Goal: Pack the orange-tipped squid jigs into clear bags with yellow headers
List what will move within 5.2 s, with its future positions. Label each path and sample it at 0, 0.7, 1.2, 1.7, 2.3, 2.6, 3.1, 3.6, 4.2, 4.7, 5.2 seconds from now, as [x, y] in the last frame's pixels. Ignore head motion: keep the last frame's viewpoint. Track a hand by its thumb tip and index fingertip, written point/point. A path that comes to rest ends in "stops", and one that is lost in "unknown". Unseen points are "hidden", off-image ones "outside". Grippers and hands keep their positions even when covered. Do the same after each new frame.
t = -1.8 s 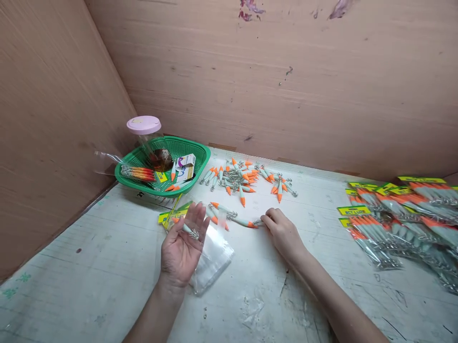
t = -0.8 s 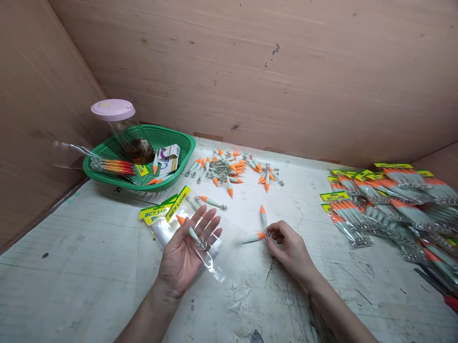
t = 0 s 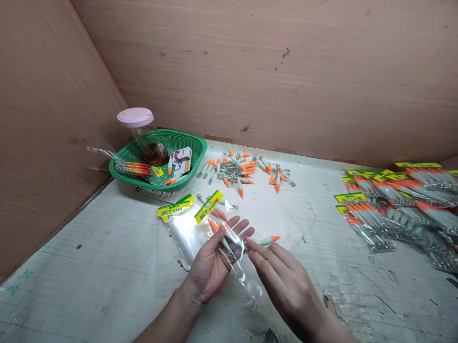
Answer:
clear bag with yellow header: [225, 235] [227, 235] [203, 227] [204, 226] [209, 232] [208, 233] [219, 236] [220, 236] [185, 218] [201, 225] [207, 229]
orange-tipped squid jig: [223, 240] [226, 243] [200, 231] [200, 230] [208, 234] [208, 235] [217, 242] [218, 244] [185, 225] [200, 231] [206, 235]
orange-tipped squid jig: [230, 232] [231, 238] [202, 223] [202, 221] [212, 228] [211, 228] [220, 235] [222, 238] [188, 219] [203, 225] [209, 230]
orange-tipped squid jig: [265, 241] [265, 241] [258, 246] [259, 248] [248, 249] [241, 242] [231, 233] [224, 233] [190, 212] [206, 217] [213, 222]
orange-tipped squid jig: [226, 204] [226, 204] [226, 204] [226, 204] [226, 204] [226, 204] [226, 204] [226, 204] [232, 206] [256, 247] [263, 263]
left hand: [224, 225]/[236, 218] [230, 230]/[241, 222] [196, 216]/[205, 201] [200, 216]/[205, 200] [210, 219]/[215, 206] [209, 218]/[214, 206] [219, 226]/[221, 211] [222, 229]/[224, 214] [186, 212]/[186, 196] [202, 216]/[203, 202] [209, 219]/[212, 206]
right hand: [260, 268]/[244, 255] [257, 271]/[239, 251] [261, 245]/[260, 246] [283, 278]/[263, 263] [287, 298]/[264, 268] unknown

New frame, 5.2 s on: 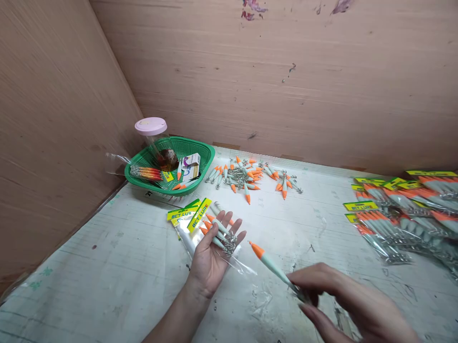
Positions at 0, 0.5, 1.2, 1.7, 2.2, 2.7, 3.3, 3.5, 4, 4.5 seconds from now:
clear bag with yellow header: [216, 233] [226, 239] [224, 239] [220, 241] [220, 239] [222, 239] [181, 221] [175, 221] [195, 226] [210, 233]
orange-tipped squid jig: [215, 240] [224, 247] [223, 249] [221, 252] [221, 251] [222, 252] [184, 233] [179, 232] [197, 237] [210, 244]
orange-tipped squid jig: [218, 234] [227, 241] [227, 243] [225, 246] [224, 244] [226, 246] [188, 227] [183, 226] [200, 231] [214, 239]
orange-tipped squid jig: [221, 227] [231, 235] [230, 235] [228, 239] [228, 238] [229, 239] [189, 219] [183, 219] [202, 224] [217, 232]
orange-tipped squid jig: [274, 269] [241, 234] [230, 228] [227, 231] [227, 231] [230, 230] [188, 211] [183, 211] [203, 218] [220, 225]
orange-tipped squid jig: [220, 213] [220, 213] [220, 213] [220, 213] [220, 213] [220, 213] [220, 213] [224, 215] [281, 249] [313, 262]
left hand: [219, 224]/[220, 211] [229, 230]/[228, 216] [232, 233]/[233, 220] [230, 231]/[232, 222] [229, 231]/[232, 221] [231, 232]/[235, 224] [192, 215]/[193, 204] [181, 214]/[181, 201] [202, 220]/[202, 207] [218, 229]/[220, 213]
right hand: [309, 300]/[298, 284] [270, 263]/[256, 251] [262, 250]/[251, 247] [258, 251]/[247, 251] [259, 249]/[252, 246] [261, 251]/[254, 250] [254, 222]/[250, 219] [232, 219]/[231, 218] [287, 230]/[278, 231] [327, 291]/[319, 274]

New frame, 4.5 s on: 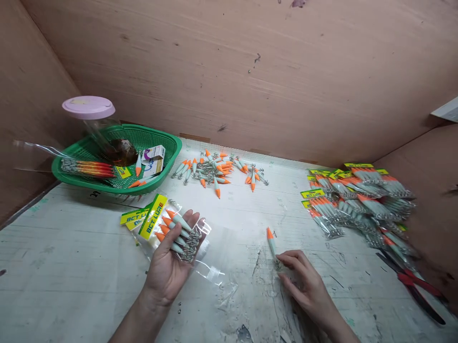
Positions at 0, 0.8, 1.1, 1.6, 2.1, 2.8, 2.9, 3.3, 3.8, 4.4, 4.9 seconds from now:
clear bag with yellow header: [172, 233] [188, 241] [191, 243] [194, 244] [195, 247] [205, 251] [207, 252] [213, 255] [232, 249] stops
orange-tipped squid jig: [172, 246] [186, 250] [190, 253] [192, 256] [193, 258] [201, 264] [202, 265] [206, 266] [222, 255] stops
orange-tipped squid jig: [177, 239] [191, 244] [195, 247] [198, 250] [198, 251] [207, 258] [208, 260] [213, 263] [227, 253] stops
orange-tipped squid jig: [181, 232] [196, 237] [200, 240] [202, 242] [203, 245] [212, 252] [214, 254] [218, 259] [232, 252] stops
orange-tipped squid jig: [183, 224] [198, 230] [202, 233] [206, 235] [207, 237] [217, 245] [218, 247] [224, 253] [237, 251] stops
orange-tipped squid jig: [273, 248] [243, 273] [222, 248] [218, 242] [218, 243] [224, 247] [226, 248] [231, 250] [244, 251] stops
left hand: [182, 228]/[185, 210] [197, 230]/[203, 222] [202, 233]/[206, 225] [206, 234]/[211, 230] [206, 235]/[210, 230] [217, 243]/[223, 238] [219, 245]/[225, 240] [227, 252]/[231, 248] [219, 261]/[203, 227] [225, 292]/[210, 267] [214, 293]/[213, 273]
right hand: [284, 271]/[278, 257] [259, 304]/[248, 295] [248, 283]/[232, 270] [244, 270]/[232, 266] [242, 275]/[229, 270] [245, 275]/[236, 271] [246, 275]/[239, 272] [248, 284]/[240, 279] [251, 280]/[249, 290] [226, 303]/[224, 311] [328, 272]/[322, 270]

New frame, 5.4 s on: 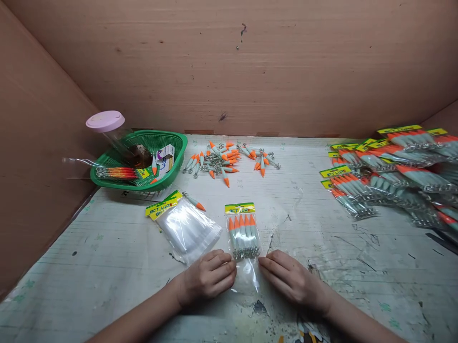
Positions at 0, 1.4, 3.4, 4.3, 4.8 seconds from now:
orange-tipped squid jig: [194, 201] [194, 201] [194, 201] [207, 194] [234, 201]
clear bag with yellow header: hidden hidden [180, 228] [140, 237] [172, 219]
left hand: [234, 273]/[237, 275] [234, 238]/[231, 249] [165, 213]/[148, 203] [141, 246]/[132, 235] [181, 206]/[176, 200]
right hand: [269, 274]/[255, 270] [256, 235]/[260, 242] [213, 228]/[217, 225] [186, 203]/[191, 199] [242, 222]/[238, 215]

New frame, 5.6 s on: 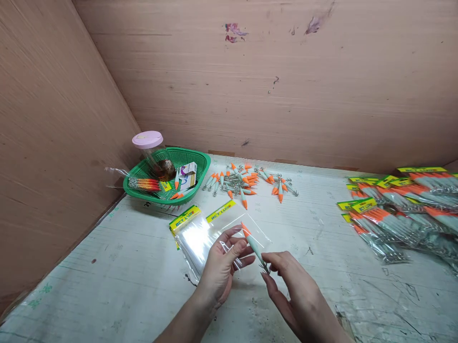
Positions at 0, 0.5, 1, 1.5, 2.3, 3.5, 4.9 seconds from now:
orange-tipped squid jig: [254, 247] [238, 242] [235, 244] [240, 256] [234, 251] [220, 238] [224, 239]
clear bag with yellow header: [233, 232] [229, 235] [235, 242] [240, 241] [242, 242] [227, 230] [227, 231]
orange-tipped squid jig: hidden hidden hidden hidden hidden [298, 205] [280, 238]
left hand: [246, 239]/[240, 229] [234, 231]/[242, 221] [245, 243]/[252, 233] [244, 246]/[254, 235] [240, 239]/[246, 234] [223, 228]/[228, 220] [224, 230]/[229, 219]
right hand: [269, 274]/[259, 258] [267, 264]/[252, 257] [262, 265]/[250, 251] [275, 258]/[268, 261] [251, 271]/[250, 255] [299, 204]/[299, 206] [279, 254]/[275, 251]

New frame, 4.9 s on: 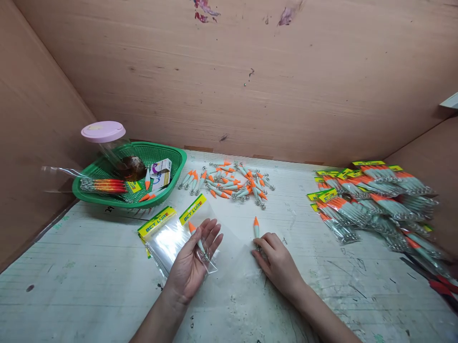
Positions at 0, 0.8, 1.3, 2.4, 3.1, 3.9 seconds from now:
orange-tipped squid jig: [199, 242] [201, 242] [208, 249] [206, 249] [197, 244] [204, 248]
clear bag with yellow header: [205, 232] [204, 234] [210, 236] [210, 240] [201, 237] [209, 237]
orange-tipped squid jig: [257, 233] [242, 278] [219, 245] [212, 243] [202, 236] [210, 241]
orange-tipped squid jig: [256, 194] [256, 194] [256, 194] [259, 210] [255, 248] [235, 260]
orange-tipped squid jig: hidden hidden hidden [257, 197] [266, 250] [252, 248]
left hand: [200, 231]/[206, 219] [200, 228]/[205, 221] [208, 233]/[215, 226] [209, 233]/[212, 225] [199, 230]/[203, 219] [208, 232]/[210, 225]
right hand: [256, 250]/[252, 247] [262, 309]/[257, 297] [240, 271]/[231, 262] [248, 190]/[250, 187] [277, 269]/[269, 264] [257, 287]/[240, 280]

